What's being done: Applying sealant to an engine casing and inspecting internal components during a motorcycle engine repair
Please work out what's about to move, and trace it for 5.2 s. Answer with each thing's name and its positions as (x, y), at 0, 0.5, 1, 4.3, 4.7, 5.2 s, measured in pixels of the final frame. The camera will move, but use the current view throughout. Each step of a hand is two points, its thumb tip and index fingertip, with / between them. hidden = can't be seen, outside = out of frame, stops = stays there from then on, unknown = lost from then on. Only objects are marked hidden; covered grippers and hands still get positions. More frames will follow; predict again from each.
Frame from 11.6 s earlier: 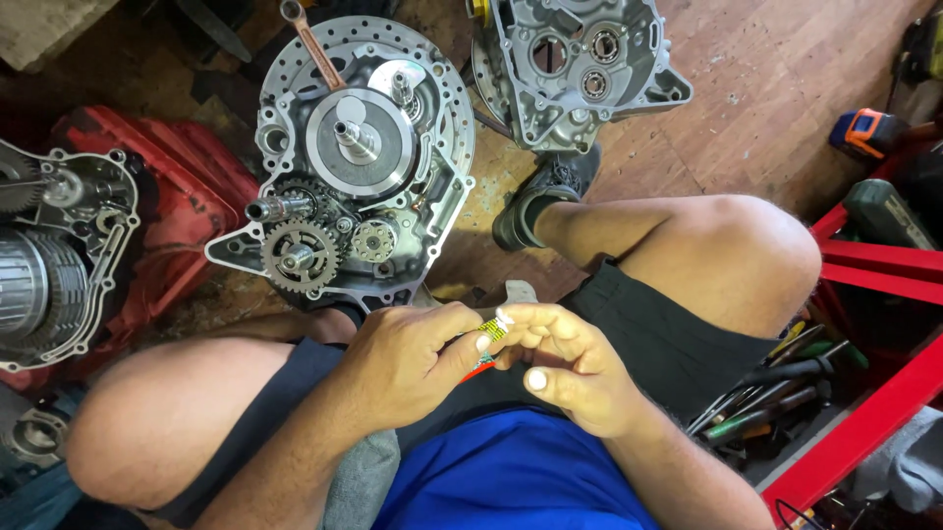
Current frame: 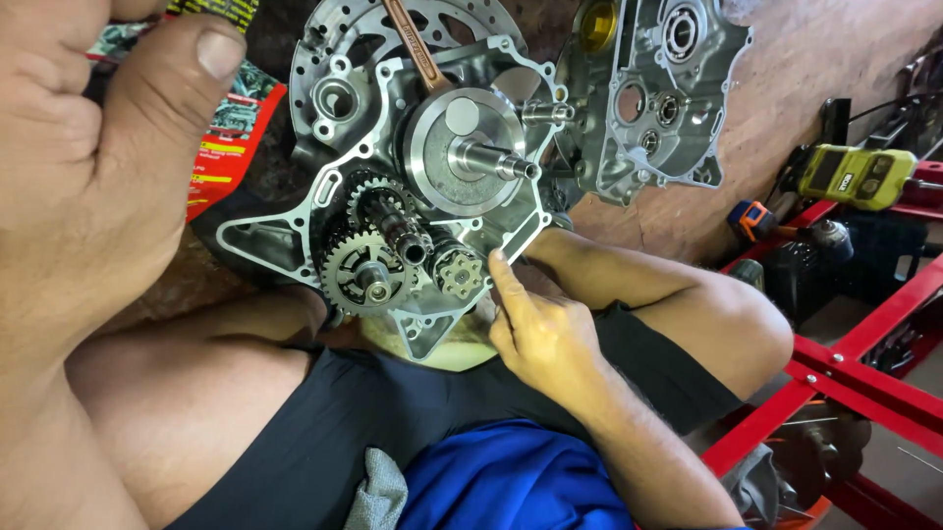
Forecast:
red and yellow sealant tube: hidden hidden (164, 115) hidden (622, 451) (610, 416)
right hand: (507, 308)/(498, 255) (512, 316)/(495, 268) (506, 310)/(497, 264) (627, 412)/(666, 367) (649, 477)/(647, 403) (633, 455)/(621, 386)

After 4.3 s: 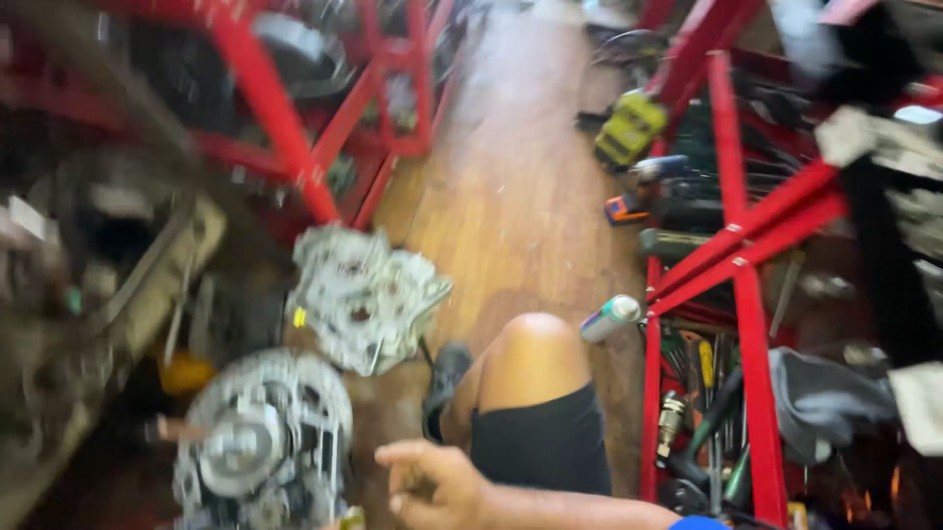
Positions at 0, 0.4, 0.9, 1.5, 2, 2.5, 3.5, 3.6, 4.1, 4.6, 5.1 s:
red and yellow sealant tube: hidden outside (351, 520) outside outside outside outside outside outside stops
right hand: (394, 501)/(382, 452) outside/(381, 486) outside/(368, 490) (384, 485)/(354, 469) (371, 484)/(346, 472) (369, 499)/(345, 482) (344, 507)/(331, 489) (340, 501)/(327, 486) (347, 492)/(329, 479) (353, 507)/(330, 488) (354, 503)/(329, 489)

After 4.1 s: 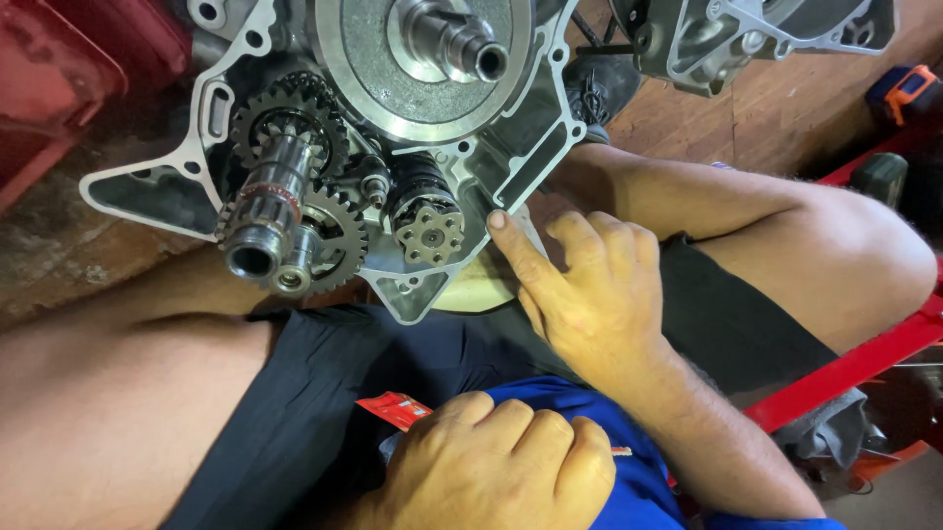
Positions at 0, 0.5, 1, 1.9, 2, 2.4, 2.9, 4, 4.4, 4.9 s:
red and yellow sealant tube: (415, 418) (417, 425) (421, 429) (422, 430) (422, 432) (419, 427) (416, 429) (641, 472) (637, 467) (627, 447)
left hand: (581, 418)/(570, 434) (614, 430)/(570, 444) (612, 436)/(576, 442) (595, 435)/(576, 444) (601, 439)/(574, 446) (604, 434)/(577, 441) (608, 438)/(577, 447) (648, 468)/(619, 454) (648, 467)/(614, 455) (633, 447)/(595, 442)
right hand: (519, 263)/(499, 215) (507, 281)/(495, 230) (516, 280)/(497, 235) (518, 278)/(512, 219) (511, 284)/(505, 227) (489, 293)/(485, 245) (491, 299)/(489, 244) (650, 470)/(654, 403) (650, 483)/(648, 409) (640, 462)/(626, 386)

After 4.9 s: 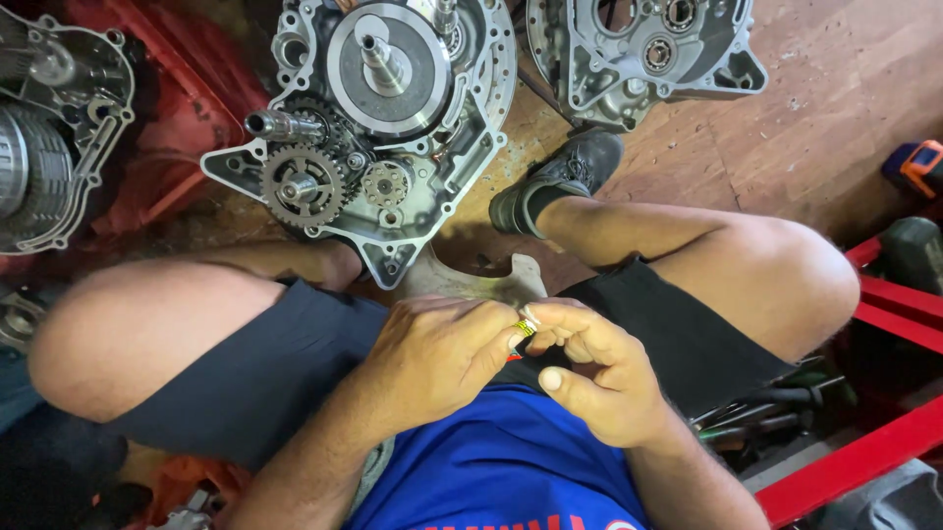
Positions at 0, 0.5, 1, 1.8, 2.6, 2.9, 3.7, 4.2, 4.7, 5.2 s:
red and yellow sealant tube: (517, 340) (496, 315) (479, 283) (360, 277) (361, 275) (361, 263) (463, 276) (478, 299) (347, 270) (358, 262)
left hand: (518, 335)/(495, 340) (491, 311)/(471, 320) (477, 283)/(450, 302) (472, 268)/(452, 294) (502, 273)/(456, 300) (491, 261)/(453, 293) (459, 264)/(451, 282) (475, 286)/(460, 303) (487, 268)/(451, 294) (496, 259)/(454, 284)
right hand: (543, 375)/(532, 310) (526, 355)/(515, 292) (528, 275)/(521, 232) (500, 124)/(467, 70) (479, 114)/(462, 74) (482, 123)/(455, 67) (509, 289)/(491, 254) (526, 313)/(502, 279) (485, 122)/(471, 77) (508, 96)/(467, 61)

